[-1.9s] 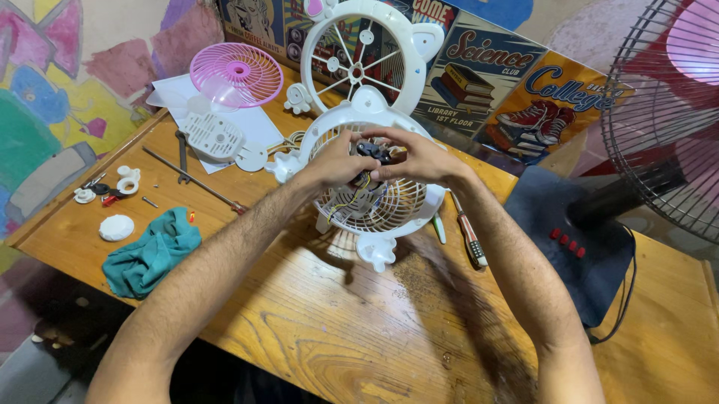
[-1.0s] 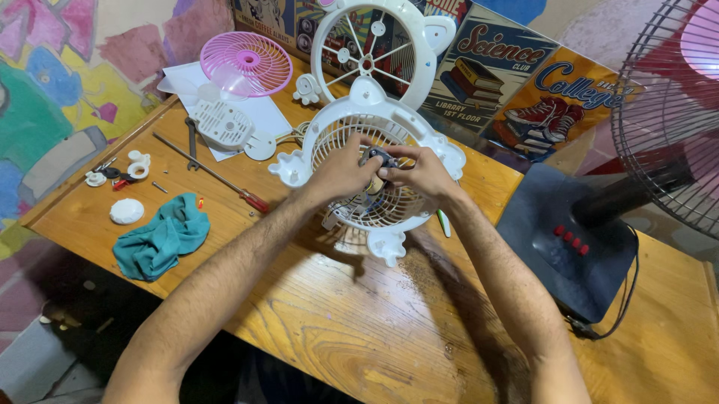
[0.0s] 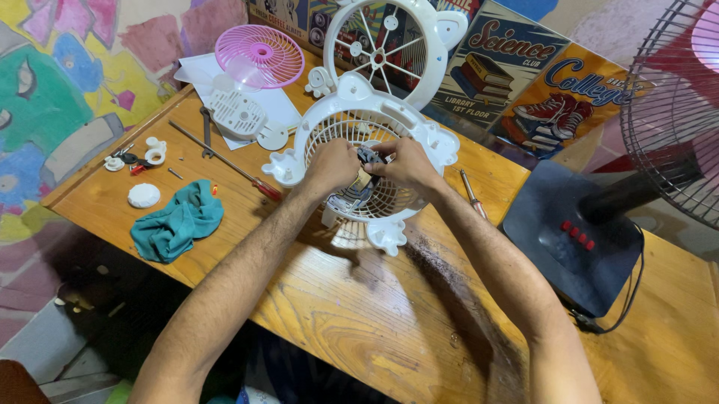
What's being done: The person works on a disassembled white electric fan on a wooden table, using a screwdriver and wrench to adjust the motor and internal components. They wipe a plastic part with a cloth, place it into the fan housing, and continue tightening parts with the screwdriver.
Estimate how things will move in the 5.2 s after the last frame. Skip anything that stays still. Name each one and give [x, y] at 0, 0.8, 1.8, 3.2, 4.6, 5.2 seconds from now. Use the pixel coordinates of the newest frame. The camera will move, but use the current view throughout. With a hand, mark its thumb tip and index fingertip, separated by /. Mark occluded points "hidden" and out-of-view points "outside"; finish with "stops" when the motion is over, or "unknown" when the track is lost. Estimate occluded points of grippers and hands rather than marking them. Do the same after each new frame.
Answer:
white fan housing with grille: [363, 163] [364, 161] [360, 141] [371, 146] stops
left hand: [353, 151]/[351, 155] [356, 163]/[352, 157] [369, 190]/[347, 147] [367, 185]/[350, 151] [362, 186]/[349, 153] [346, 197]/[347, 156]
right hand: [369, 169]/[369, 152] [366, 171]/[367, 155] [362, 165]/[367, 151] [384, 163]/[377, 162] [370, 178]/[374, 166] [373, 183]/[374, 172]

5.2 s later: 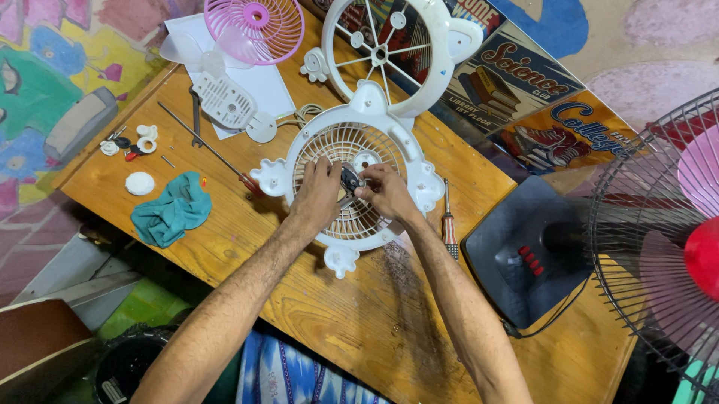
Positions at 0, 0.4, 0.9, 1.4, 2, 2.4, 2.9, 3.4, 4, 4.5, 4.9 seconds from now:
left hand: [328, 205]/[334, 165] [334, 209]/[333, 168] [336, 207]/[335, 165] [333, 206]/[337, 166] [333, 207]/[336, 166] [337, 210]/[339, 167] [337, 211]/[337, 170] [335, 210]/[337, 171] [335, 207]/[336, 167] [319, 155]/[301, 131] [317, 158]/[312, 139]
right hand: [356, 195]/[360, 180] [358, 192]/[361, 180] [357, 192]/[362, 178] [357, 194]/[362, 180] [359, 191]/[363, 181] [360, 192]/[362, 180] [359, 194]/[360, 184] [359, 195]/[362, 180] [339, 187]/[353, 168] [345, 189]/[353, 176] [349, 191]/[354, 172]

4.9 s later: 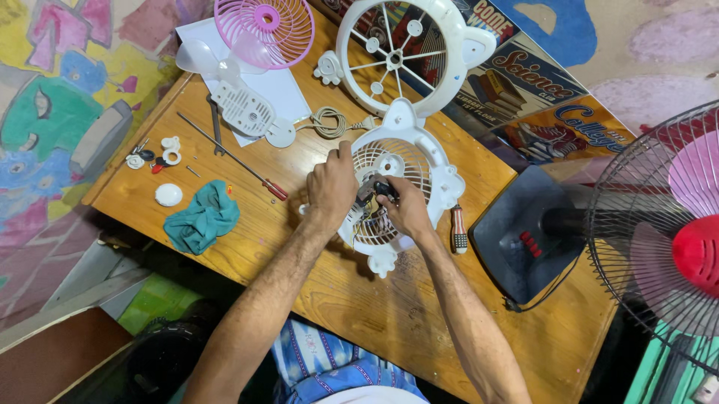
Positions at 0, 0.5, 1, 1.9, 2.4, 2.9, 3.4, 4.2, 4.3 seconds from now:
small fan motor with wires: [374, 195] [375, 196] [370, 194] [369, 198] [369, 199] [370, 201] [369, 200] [360, 205] [360, 205]
left hand: [349, 169]/[344, 151] [348, 169]/[342, 155] [347, 170]/[342, 154] [347, 171]/[341, 154] [347, 172]/[340, 153] [346, 169]/[338, 155] [344, 167]/[336, 155] [237, 177]/[229, 172] [208, 173]/[198, 173]
right hand: [378, 198]/[381, 179] [377, 199]/[383, 178] [370, 197]/[377, 179] [373, 201]/[380, 190] [372, 202]/[381, 191] [373, 201]/[380, 192] [376, 204]/[381, 187] [287, 172]/[278, 155] [267, 173]/[259, 157]

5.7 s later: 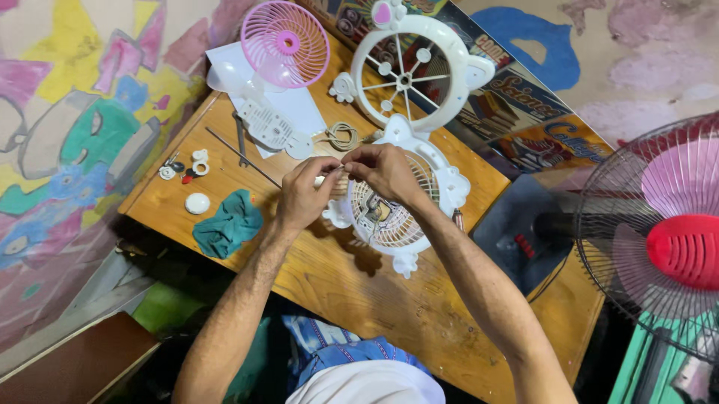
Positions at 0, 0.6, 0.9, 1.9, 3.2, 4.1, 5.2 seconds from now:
small fan motor with wires: [379, 209] [393, 208] [394, 210] [392, 207] [392, 205] [389, 196] [389, 196]
long red-handled screwdriver: [255, 167] [255, 167] [255, 167] [255, 167] [255, 167] [256, 160] [451, 198]
long metal screw: [342, 166] [404, 207] hidden hidden hidden hidden hidden
left hand: [337, 172]/[334, 163] [390, 217]/[398, 194] [387, 215]/[394, 197] [393, 222]/[398, 193] [391, 224]/[396, 194] [274, 182]/[280, 179] [433, 211]/[443, 196]
right hand: [348, 166]/[345, 164] [414, 213]/[412, 207] [411, 216]/[408, 208] [404, 222]/[402, 213] [400, 225]/[405, 218] [331, 197]/[332, 189] [479, 227]/[484, 208]

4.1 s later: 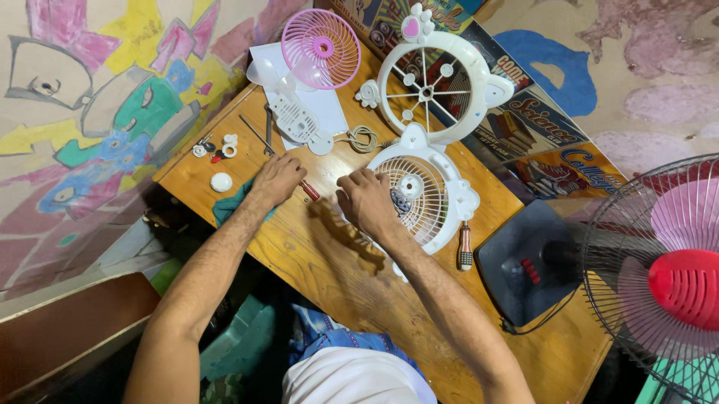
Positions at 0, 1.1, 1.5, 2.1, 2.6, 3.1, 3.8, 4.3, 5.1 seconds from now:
long red-handled screwdriver: [279, 157] [467, 215] [484, 251] [477, 244] [477, 245] [469, 243] [449, 233] [452, 240] [455, 235]
left hand: [292, 178]/[298, 176] [432, 213]/[444, 199] [427, 236]/[433, 229] [418, 232]/[424, 226] [421, 232]/[426, 227] [424, 235]/[432, 223] [437, 227]/[448, 222] [431, 228]/[446, 224] [446, 228]/[455, 226]
right hand: [341, 194]/[342, 187] [473, 230]/[480, 212] [493, 251]/[503, 241] [485, 242]/[493, 234] [484, 243]/[491, 236] [472, 247]/[480, 236] [450, 235]/[466, 223] [453, 242]/[461, 226] [465, 235]/[464, 222]

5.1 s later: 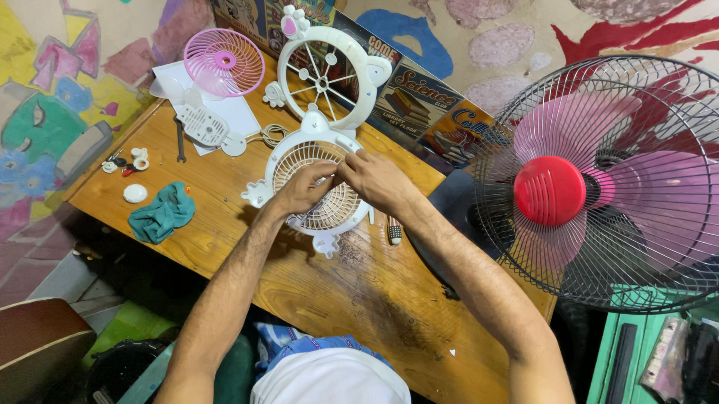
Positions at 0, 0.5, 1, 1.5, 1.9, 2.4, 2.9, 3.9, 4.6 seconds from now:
small fan motor with wires: [321, 183] [321, 184] [324, 186] [319, 184] [314, 182] [315, 191] [316, 190] [309, 191] [315, 192]
left hand: [336, 180]/[346, 178] [336, 182]/[333, 178] [334, 190]/[340, 168] [326, 190]/[339, 178] [325, 184]/[328, 177] [320, 211]/[320, 179] [307, 208]/[312, 179] stops
right hand: [345, 178]/[342, 166] [329, 173]/[353, 176] [330, 181]/[354, 176] [332, 182]/[334, 169] [322, 170]/[345, 174] [330, 182]/[336, 173] [326, 181]/[334, 175] [319, 190]/[321, 182] [343, 180]/[348, 182]

